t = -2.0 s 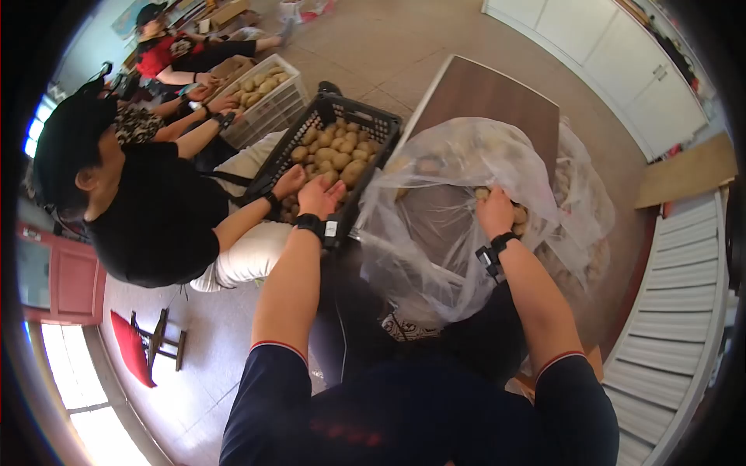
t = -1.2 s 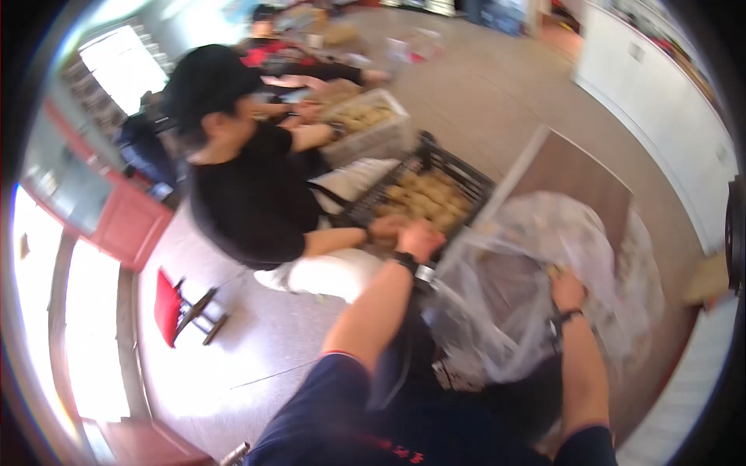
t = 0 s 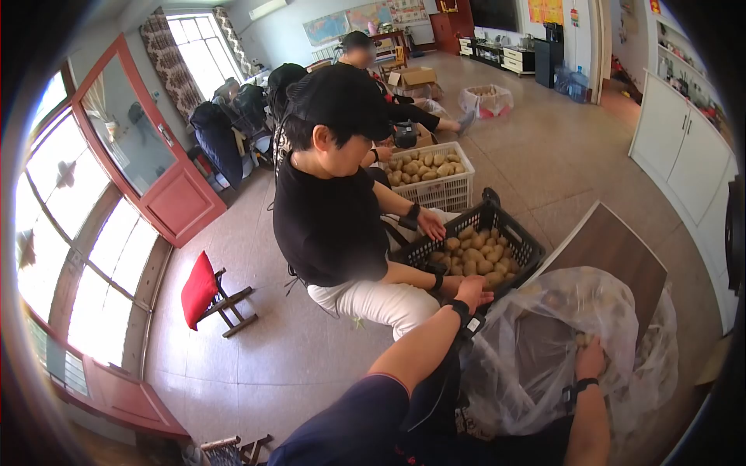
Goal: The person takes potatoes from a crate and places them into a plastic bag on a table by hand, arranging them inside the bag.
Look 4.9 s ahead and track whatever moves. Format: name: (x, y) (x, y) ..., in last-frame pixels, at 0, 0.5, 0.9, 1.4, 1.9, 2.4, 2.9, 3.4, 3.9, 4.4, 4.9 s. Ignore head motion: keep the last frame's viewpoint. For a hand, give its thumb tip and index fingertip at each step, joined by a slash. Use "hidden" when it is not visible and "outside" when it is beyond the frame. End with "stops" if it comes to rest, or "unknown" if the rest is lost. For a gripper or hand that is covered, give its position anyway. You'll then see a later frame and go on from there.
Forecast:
small yellow potato: hidden hidden hidden (570, 343) (568, 344) (555, 355) (525, 326) (514, 313) (481, 288) (470, 286) hidden
round yellow potato: hidden hidden hidden hidden hidden hidden (563, 335) (563, 335) (563, 335) (560, 336) (551, 351)
left hand: (484, 275)/(485, 274) (483, 274)/(485, 273) (482, 275)/(484, 273) (485, 277)/(485, 274) (490, 278)/(489, 278) (503, 287)/(503, 290) (518, 302)/(518, 309) (518, 307)/(517, 310) (479, 275)/(482, 280) (466, 278)/(469, 279) (479, 279)/(478, 280)
right hand: (583, 347)/(594, 337) (582, 349)/(595, 339) (567, 354)/(576, 334) (568, 358)/(572, 340) (565, 360)/(571, 344) (551, 357)/(556, 345) (522, 326)/(524, 319) (521, 335)/(521, 335) (560, 347)/(570, 333) (561, 347)/(563, 332) (549, 359)/(550, 349)

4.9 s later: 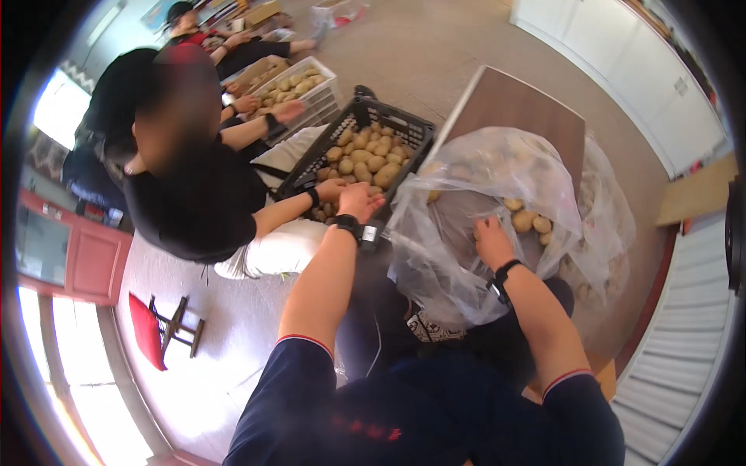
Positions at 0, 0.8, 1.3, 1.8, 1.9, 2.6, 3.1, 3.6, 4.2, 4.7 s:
round yellow potato: (481, 226) (443, 221) (410, 201) (373, 190) (370, 190) (366, 193) (364, 193) hidden hidden hidden
small tan potato: hidden hidden hidden hidden hidden hidden hidden hidden (509, 239) (478, 231)
left hand: (367, 179)/(367, 181) (407, 186)/(407, 191) (411, 180)/(419, 195) (370, 174)/(374, 181) (368, 175)/(372, 182) (366, 177)/(370, 184) (366, 179)/(368, 184) (360, 185)/(362, 187) (369, 182)/(369, 182) (412, 185)/(415, 187)
right hand: (482, 235)/(479, 224) (439, 223)/(438, 212) (423, 211)/(427, 211) (502, 233)/(521, 230) (501, 235)/(520, 236) (505, 237)/(517, 238) (491, 246)/(492, 242) (498, 248)/(501, 242) (501, 249)/(505, 236) (470, 227)/(472, 236)

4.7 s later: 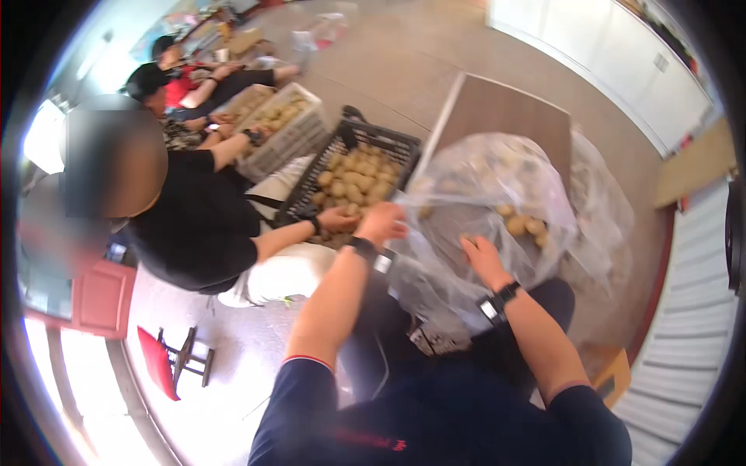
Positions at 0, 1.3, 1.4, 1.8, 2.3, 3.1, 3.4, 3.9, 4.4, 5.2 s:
clear plastic bag of potatoes: (480, 227) (480, 227) (480, 227) (476, 226) (472, 228) (469, 241) stops
small tan potato: (470, 241) (386, 203) (379, 202) hidden hidden hidden hidden hidden hidden hidden
large oval potato: hidden (515, 227) (515, 227) (515, 227) (515, 227) (515, 227) (499, 251) (494, 251) (479, 261) (485, 251)
left hand: (399, 205)/(403, 205) (391, 201)/(393, 197) (386, 201)/(387, 198) (359, 205)/(362, 205) (356, 218)/(363, 225) (348, 213)/(350, 217) (349, 209)/(350, 215) (369, 203)/(370, 204) (383, 200)/(383, 199) (426, 214)/(425, 216)
right hand: (461, 238)/(465, 247) (494, 240)/(515, 240) (491, 244)/(513, 244) (496, 246)/(503, 250) (491, 249)/(492, 254) (468, 270)/(475, 278) (499, 249)/(508, 247) (497, 256)/(508, 239) (477, 271)/(480, 247) (479, 258)/(486, 243)

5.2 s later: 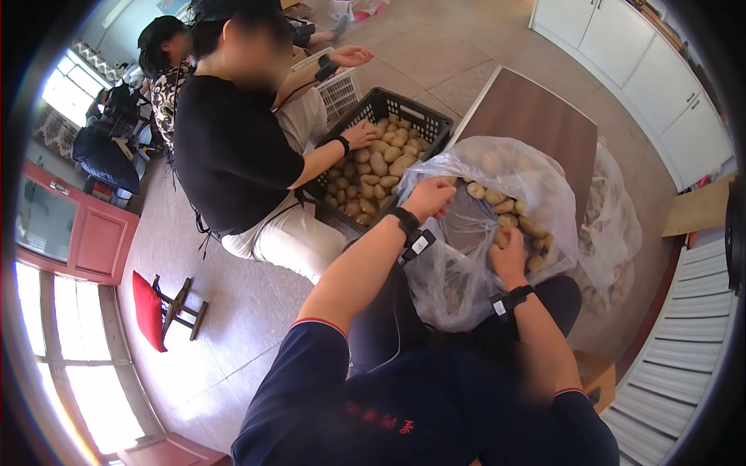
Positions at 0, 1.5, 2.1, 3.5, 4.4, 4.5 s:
large oval potato: (502, 238) (388, 175) hidden hidden hidden hidden
left hand: (454, 187)/(453, 190) (393, 160)/(396, 171) (393, 165)/(393, 167) (445, 183)/(443, 183) stops
right hand: (497, 243)/(506, 229) (517, 234)/(523, 233) (565, 180)/(572, 178) (544, 239)/(553, 226) (526, 257)/(544, 250) (521, 258)/(537, 248)

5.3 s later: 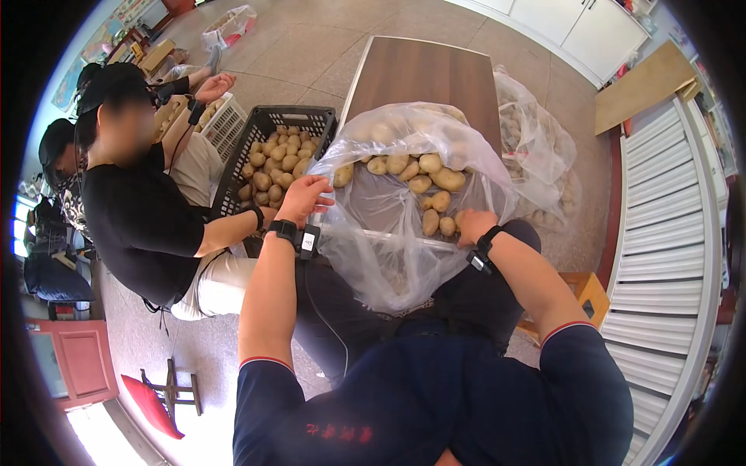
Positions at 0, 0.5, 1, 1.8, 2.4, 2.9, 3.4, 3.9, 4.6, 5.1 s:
tan potato: hidden (450, 208) (445, 206) (362, 196) (289, 186) (280, 197) hidden hidden hidden hidden
oval brown potato: (430, 223) (430, 223) (430, 223) (430, 223) (430, 223) (430, 223) (418, 217) (402, 211) (348, 191) (293, 189)
left hand: (327, 177)/(328, 178) (325, 175)/(326, 176) (319, 182)/(322, 182) (360, 185)/(365, 191) (286, 174)/(292, 174) (276, 189)/(281, 189) (280, 185)/(283, 186) (326, 171)/(328, 174) (348, 178)/(350, 179) (287, 175)/(293, 175)
right hand: (463, 242)/(469, 215) (461, 213)/(464, 206) (453, 207)/(454, 196) (363, 200)/(360, 186) (425, 221)/(434, 209) (423, 230)/(427, 208) (420, 225)/(423, 204) (399, 218)/(401, 213) (386, 211)/(386, 207) (432, 229)/(439, 212)

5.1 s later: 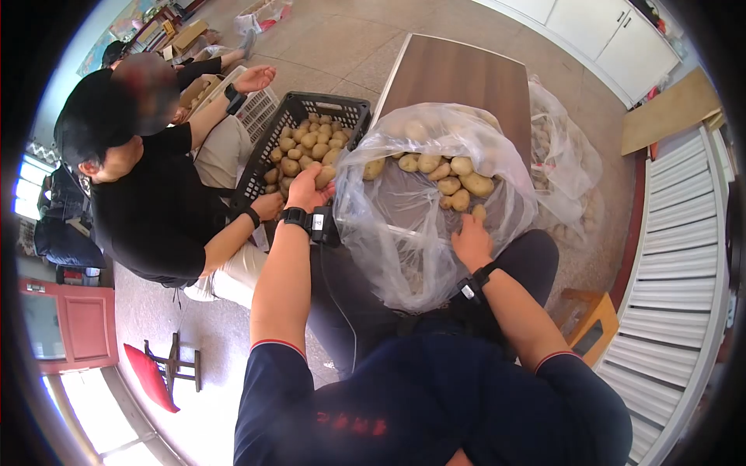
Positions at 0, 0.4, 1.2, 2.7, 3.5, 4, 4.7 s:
small round potato: hidden hidden (447, 229) (308, 192) hidden hidden hidden
brown potato: hidden hidden hidden hidden (447, 202) (444, 207) (394, 202)
left hand: (318, 163)/(324, 164) (306, 175)/(310, 177) (311, 185)/(311, 184) (304, 179)/(307, 182) (281, 198)/(286, 195) (320, 186)/(324, 184) (396, 186)/(393, 190)
right hand: (457, 232)/(466, 216) (459, 234)/(465, 224) (440, 235)/(445, 220) (412, 211)/(415, 200) (448, 207)/(460, 189) (444, 210)/(450, 197) (400, 180)/(387, 190)

